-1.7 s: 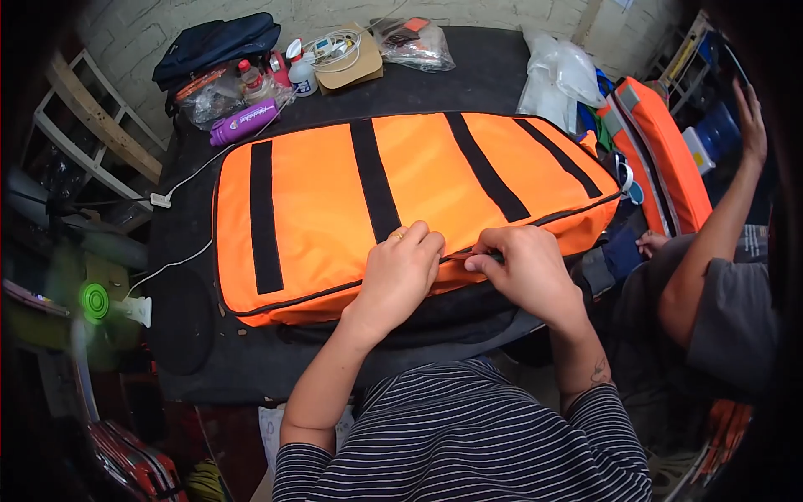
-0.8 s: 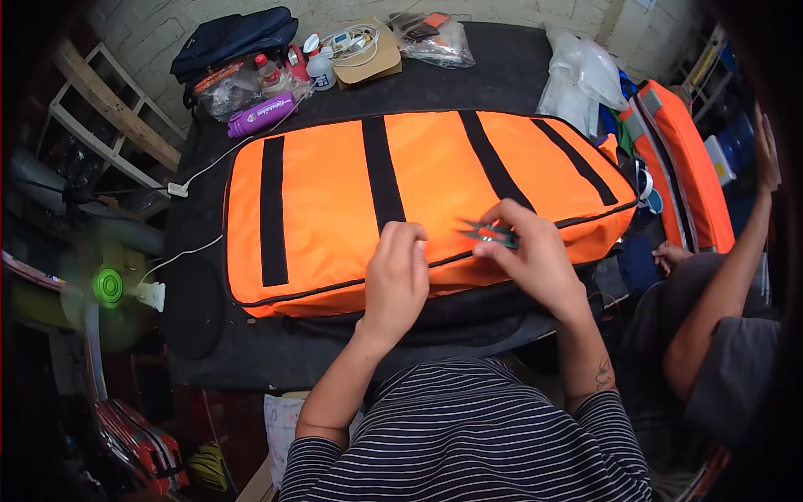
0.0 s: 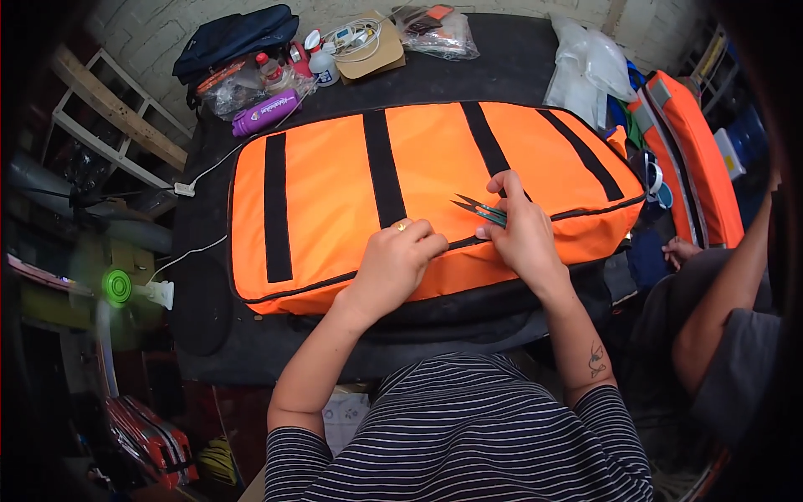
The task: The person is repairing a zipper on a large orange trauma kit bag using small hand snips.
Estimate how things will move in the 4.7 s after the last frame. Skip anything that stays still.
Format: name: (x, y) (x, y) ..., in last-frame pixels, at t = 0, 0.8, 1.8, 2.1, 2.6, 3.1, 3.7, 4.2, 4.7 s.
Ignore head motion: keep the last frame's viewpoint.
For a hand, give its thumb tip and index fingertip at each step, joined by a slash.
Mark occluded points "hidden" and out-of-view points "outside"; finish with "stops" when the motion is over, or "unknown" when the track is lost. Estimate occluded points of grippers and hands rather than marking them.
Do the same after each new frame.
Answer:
small green hand snips: (482, 211) (484, 212) (473, 242) (474, 242) (467, 242) (466, 242) (636, 268) (589, 341) (614, 239)
left hand: (427, 250)/(440, 247) (431, 240)/(430, 238) (442, 247)/(437, 243) (429, 256)/(442, 250) (435, 249)/(431, 246) (437, 249)/(433, 247) (500, 291)/(505, 290) (567, 289)/(572, 291) (535, 337)/(547, 355)
right hand: (484, 225)/(496, 190) (481, 227)/(498, 193) (486, 245)/(481, 236) (487, 243)/(481, 236) (483, 244)/(478, 235) (481, 242)/(474, 233) (634, 272)/(605, 285) (585, 349)/(554, 352) (618, 234)/(624, 212)

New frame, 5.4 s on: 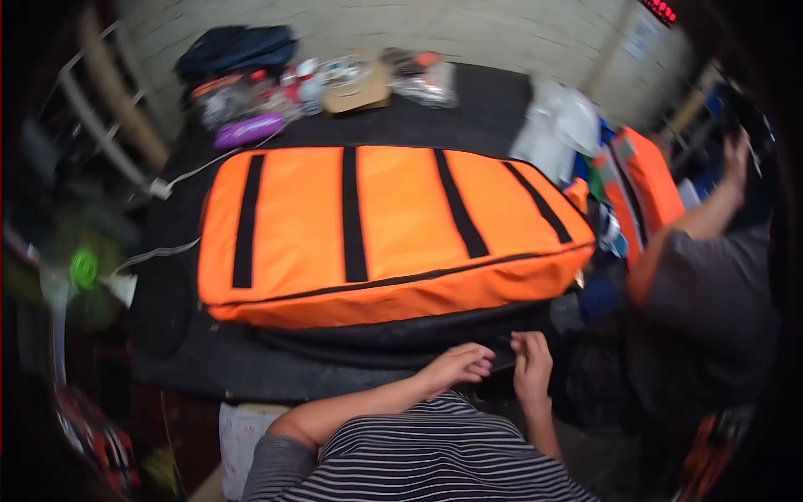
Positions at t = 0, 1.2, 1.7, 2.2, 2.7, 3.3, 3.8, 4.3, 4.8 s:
large orange bag with black straps: (395, 228) (395, 228) (395, 228) (395, 228) (395, 228) (395, 228) (395, 228) (395, 228) (373, 224)
small green hand snips: hidden (607, 277) (588, 260) (607, 263) (597, 284) (588, 256) hidden hidden hidden
left hand: (481, 350)/(490, 356) (473, 365)/(485, 369) (471, 370)/(481, 372) (496, 345)/(504, 336) (580, 247)/(583, 245) (575, 237)/(570, 237) (596, 315)/(584, 292) (306, 305)/(289, 275) (216, 235)/(217, 216)
right hand: (517, 346)/(517, 337) (594, 268)/(590, 282) (584, 252)/(588, 249) (595, 263)/(606, 259) (585, 285)/(597, 273) (589, 266)/(594, 252) (619, 267)/(621, 260) (592, 247)/(583, 251) (582, 183)/(591, 195)

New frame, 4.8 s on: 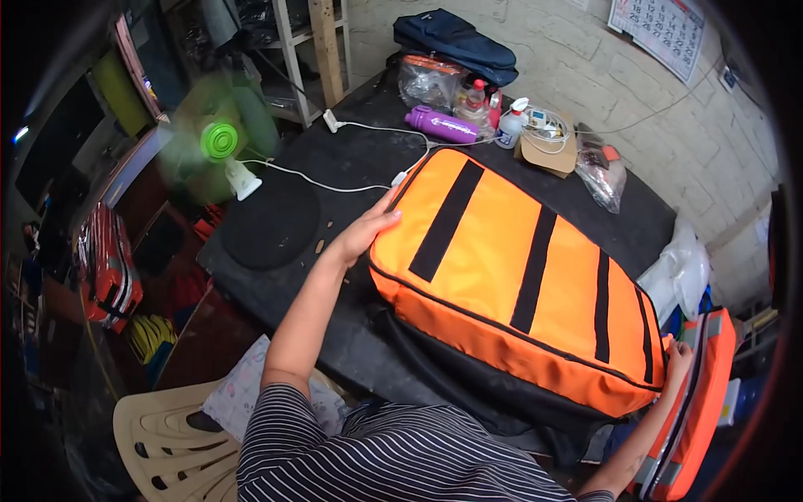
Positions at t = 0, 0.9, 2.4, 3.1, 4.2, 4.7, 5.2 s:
large orange bag with black straps: (514, 279) (541, 254) (567, 304) (580, 293) (594, 306) (597, 310) (581, 268)
small green hand snips: hidden hidden (605, 284) (627, 317) (709, 402) hidden hidden
left hand: (397, 208)/(399, 188) (436, 99)/(438, 101) (599, 259)/(592, 254) (575, 316)/(582, 299) (580, 269)/(584, 248) (573, 225)/(609, 194) (506, 247)/(507, 226)
right hand: (674, 339)/(674, 353) (685, 332)/(682, 348) (606, 291)/(617, 274) (607, 315)/(625, 291) (716, 384)/(704, 386) (633, 386)/(638, 386) (668, 326)/(656, 335)

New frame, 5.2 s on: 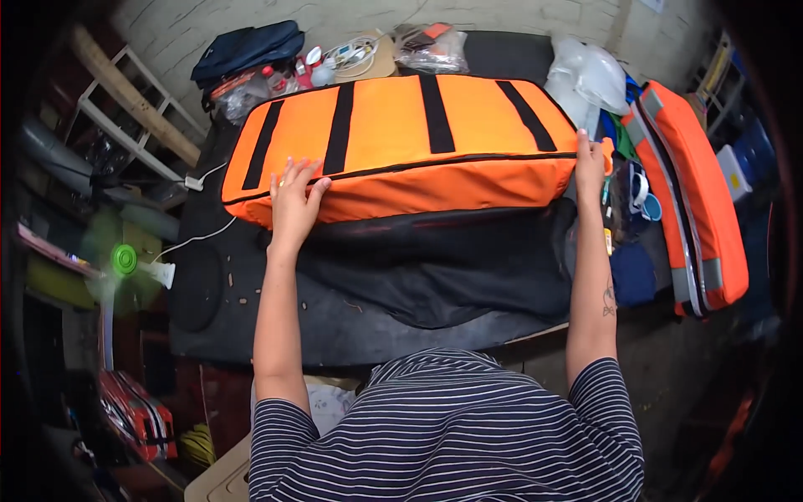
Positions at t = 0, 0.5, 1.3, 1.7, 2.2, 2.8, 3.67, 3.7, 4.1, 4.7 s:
large orange bag with black straps: (401, 144) (411, 181) stops
small green hand snips: hidden hidden hidden hidden (516, 157) (517, 120) (509, 97) (510, 97) (518, 102) (558, 141)
black mesh zippered cover: (433, 267) (422, 268) (391, 212) (413, 162) (411, 178) (393, 185) (407, 170) stops
left hand: (324, 181)/(318, 164) (390, 271)/(390, 238) (190, 195)/(189, 214) (299, 122)/(305, 114) (258, 182)/(269, 124) (292, 139)/(300, 134) (434, 123)/(432, 125) (442, 123)/(437, 126) (487, 133)/(469, 129) (472, 146)/(509, 146)
right hand: (580, 130)/(579, 148) (547, 249)/(560, 251) (657, 136)/(644, 137) (557, 80)/(556, 87) (497, 165)/(504, 135) (501, 133)/(511, 115) (496, 115)/(503, 93) (496, 116)/(503, 95) (500, 120)/(507, 100) (531, 161)/(557, 122)

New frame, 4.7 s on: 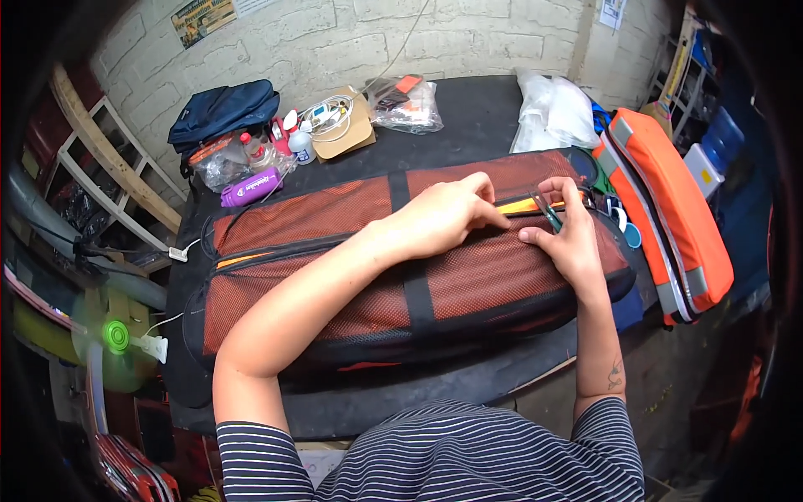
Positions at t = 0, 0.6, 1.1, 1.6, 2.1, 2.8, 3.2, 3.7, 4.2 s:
small green hand snips: (547, 211) (546, 207) (532, 196) (536, 197) (512, 209) (564, 211) (550, 212) (501, 211) (496, 211)
left hand: (467, 226)/(501, 222) (467, 189)/(465, 198) (467, 221)/(490, 210) (470, 202)/(469, 206) (476, 192)/(468, 198) (466, 228)/(474, 224) (472, 212)/(471, 207) stops
right hand: (523, 233)/(545, 192) (527, 221)/(543, 189) (522, 211)/(525, 187) (510, 217)/(542, 182) (522, 216)/(523, 196) (529, 241)/(560, 178) (540, 227)/(548, 193) (515, 219)/(508, 200) (509, 218)/(502, 204)

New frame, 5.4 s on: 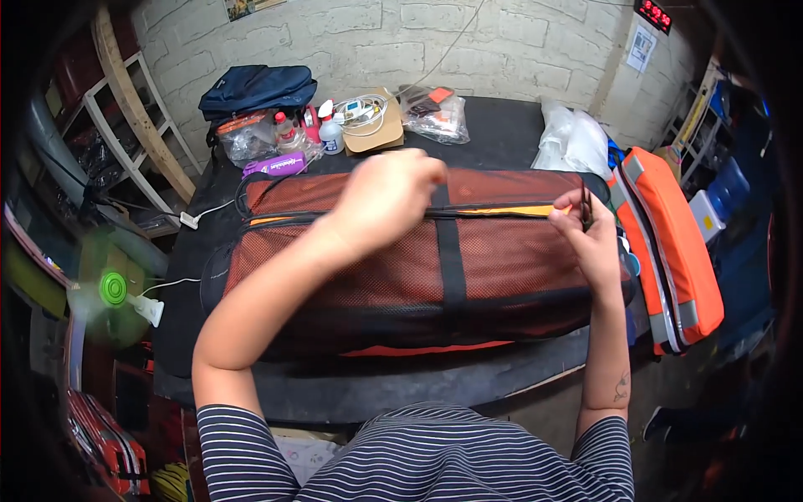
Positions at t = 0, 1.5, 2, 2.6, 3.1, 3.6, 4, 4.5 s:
small green hand snips: (586, 208) (451, 176) (413, 201) (416, 196) (402, 201) (419, 172) (454, 200) (439, 206)
left hand: (430, 186)/(435, 177) (399, 213)/(401, 209) (364, 211)/(362, 198) (365, 206)/(356, 198) (369, 209)/(374, 201) (376, 203)/(381, 197) (408, 225)/(407, 220) (409, 211)/(407, 208)
right hand: (551, 214)/(558, 207) (444, 213)/(446, 182) (437, 197)/(418, 186) (433, 197)/(419, 184) (423, 204)/(408, 188) (437, 175)/(430, 163) (480, 202)/(469, 189) (458, 209)/(450, 194)

